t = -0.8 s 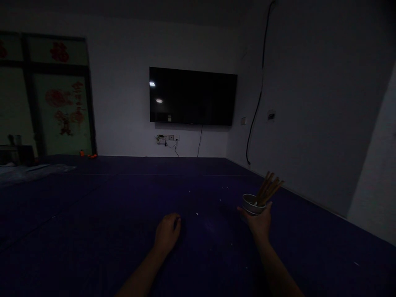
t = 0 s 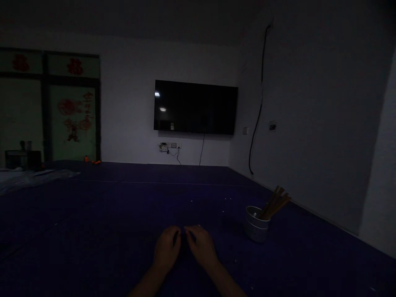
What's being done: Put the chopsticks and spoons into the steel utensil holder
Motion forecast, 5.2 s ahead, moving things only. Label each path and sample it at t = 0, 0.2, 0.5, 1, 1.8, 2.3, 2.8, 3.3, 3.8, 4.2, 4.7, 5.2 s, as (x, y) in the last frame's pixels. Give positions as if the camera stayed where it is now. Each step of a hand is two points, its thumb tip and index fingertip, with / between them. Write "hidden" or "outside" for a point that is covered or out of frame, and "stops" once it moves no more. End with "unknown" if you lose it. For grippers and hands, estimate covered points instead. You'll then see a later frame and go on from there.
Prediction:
steel utensil holder: (257, 224) (257, 224) (257, 224) (257, 224) (257, 224) (257, 222) (218, 215) (182, 223) (180, 228) stops
bunch of wooden chopsticks: (272, 207) (272, 207) (272, 207) (272, 207) (272, 207) (272, 207) (228, 197) (188, 200) (186, 206) stops
white ceramic spoon: (255, 215) (255, 215) (255, 215) (255, 215) (255, 215) (255, 214) (218, 210) (185, 216) (184, 223) stops
left hand: (179, 233)/(183, 236) (180, 236)/(183, 241) (183, 238)/(185, 244) (182, 238)/(185, 245) (180, 235)/(183, 238) (179, 234)/(182, 236) (187, 237)/(179, 218) (186, 239)/(177, 213) unknown
right hand: (189, 232)/(182, 230) (186, 242)/(178, 240) (187, 241)/(180, 244) (187, 242)/(181, 246) (242, 213)/(284, 221) (245, 220)/(264, 218) (210, 219)/(222, 208) (176, 233)/(185, 213) (175, 241)/(182, 219) stops

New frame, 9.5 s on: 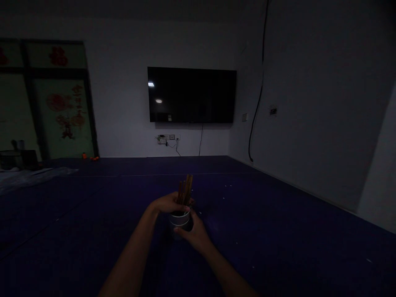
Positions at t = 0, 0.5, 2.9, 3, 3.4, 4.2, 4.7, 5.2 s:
bunch of wooden chopsticks: (184, 197) (183, 197) hidden (175, 197) (176, 195) (175, 187) (169, 180) (140, 184)
white ceramic spoon: hidden (184, 212) hidden (181, 207) (181, 206) (181, 202) (180, 194) (129, 212)
thin metal spoon: hidden hidden hidden (186, 197) (185, 196) (185, 187) (180, 176) hidden

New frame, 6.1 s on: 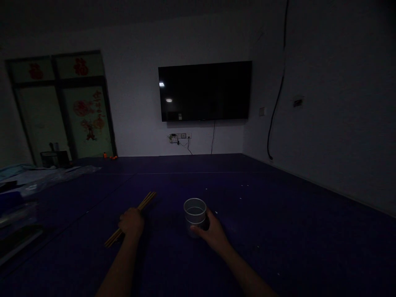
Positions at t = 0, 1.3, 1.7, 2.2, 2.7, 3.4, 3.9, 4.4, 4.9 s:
bunch of wooden chopsticks: (131, 219) hidden (132, 218) (128, 215) (120, 223) stops

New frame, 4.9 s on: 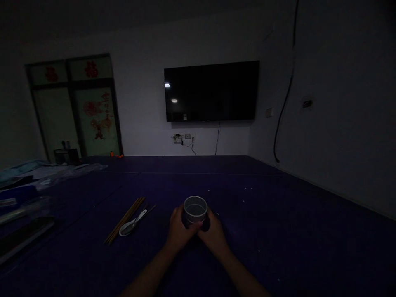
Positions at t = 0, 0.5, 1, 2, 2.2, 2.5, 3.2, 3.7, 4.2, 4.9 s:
steel utensil holder: (196, 214) (164, 201) (159, 200) stops
thin metal spoon: (143, 216) (143, 216) (143, 216) (146, 212) (147, 211) (146, 208) stops
left hand: (200, 224)/(189, 205) (169, 204)/(158, 196) (163, 201)/(153, 196) (142, 214)/(142, 212) (141, 215)/(142, 215) (139, 215)/(140, 215) (137, 214)/(138, 215) (136, 213)/(138, 213) (143, 213)/(146, 215) (142, 217)/(146, 218)
right hand: (193, 226)/(198, 203) (197, 221)/(195, 215) (205, 219)/(201, 223) (215, 216)/(213, 219) (214, 216)/(212, 219) stops

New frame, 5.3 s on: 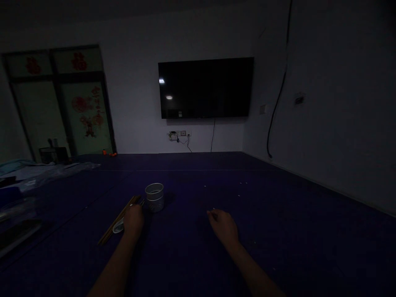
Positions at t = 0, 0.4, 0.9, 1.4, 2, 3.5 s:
white ceramic spoon: (125, 217) (130, 208) (131, 208) (134, 210) (134, 199) (141, 218)

